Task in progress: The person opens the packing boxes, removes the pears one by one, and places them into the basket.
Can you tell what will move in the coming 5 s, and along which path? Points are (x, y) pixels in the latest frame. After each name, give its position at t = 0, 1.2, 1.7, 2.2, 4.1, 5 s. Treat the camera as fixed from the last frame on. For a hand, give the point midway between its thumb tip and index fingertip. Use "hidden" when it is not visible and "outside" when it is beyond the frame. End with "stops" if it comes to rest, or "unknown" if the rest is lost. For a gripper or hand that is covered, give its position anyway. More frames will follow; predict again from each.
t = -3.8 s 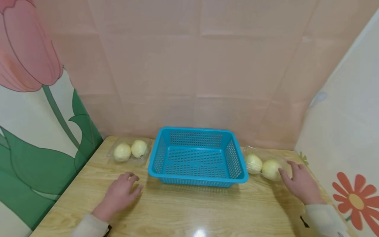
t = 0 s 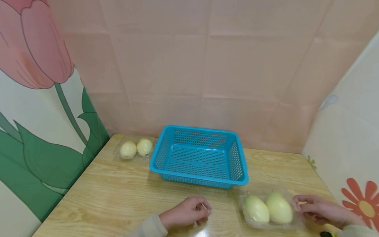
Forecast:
clear plastic clamshell box: (268, 207) (233, 214) (219, 212) (219, 208) (206, 207) (203, 206)
pale yellow pear: (256, 210) (220, 217) (206, 213) (207, 210) (194, 208) (193, 200)
pale yellow pear: (279, 208) (244, 215) (230, 214) (231, 210) (218, 208) (219, 205)
left hand: (217, 213) (211, 213) (199, 206) (199, 203) (187, 200) (186, 203)
right hand: (304, 211) (269, 216) (254, 216) (254, 211) (239, 211) (213, 211)

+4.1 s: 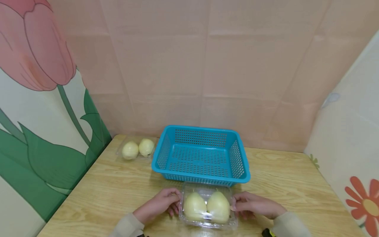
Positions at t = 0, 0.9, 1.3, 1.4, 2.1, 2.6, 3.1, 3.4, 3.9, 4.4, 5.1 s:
left hand: (189, 200) (187, 202) (185, 208) (185, 210) (185, 214) (184, 215) (182, 214) (182, 214) (185, 215) (189, 206) (189, 207)
right hand: (240, 210) (214, 210) (188, 223) (186, 224) (186, 222) (186, 219) (182, 216) (181, 215) (188, 208) (188, 209) (196, 193)

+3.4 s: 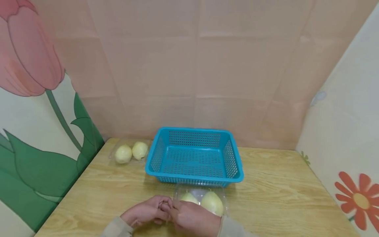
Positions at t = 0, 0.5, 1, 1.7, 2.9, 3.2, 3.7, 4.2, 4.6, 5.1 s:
pale yellow pear: (189, 198) (189, 198) (189, 198) (189, 198) (189, 198) (183, 211) (185, 211) (185, 213) (185, 213) (189, 213)
left hand: (177, 216) (180, 217) (184, 208) stops
right hand: (176, 218) (183, 210) (183, 211) (190, 195) (193, 211) (192, 211) (190, 211) (190, 212) (190, 208) (193, 207)

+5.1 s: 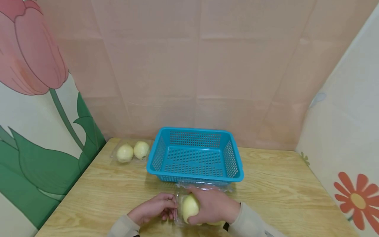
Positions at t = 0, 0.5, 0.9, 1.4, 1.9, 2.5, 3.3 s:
pale yellow pear: (191, 209) (198, 216) (206, 221) (216, 205) (220, 177) (219, 150) (216, 142)
right hand: (194, 205) (201, 217) (207, 222) (217, 204) (222, 174) (222, 147) (221, 138)

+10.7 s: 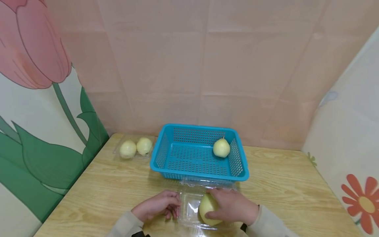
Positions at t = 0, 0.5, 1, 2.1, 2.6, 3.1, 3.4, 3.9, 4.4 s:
pale yellow pear: (210, 209) (209, 209) (209, 209) (212, 208) (221, 210) (229, 215) (237, 214) (244, 215) (252, 202)
right hand: (214, 206) (213, 208) (213, 208) (217, 207) (223, 205) (232, 210) (239, 211) (247, 213) (254, 200)

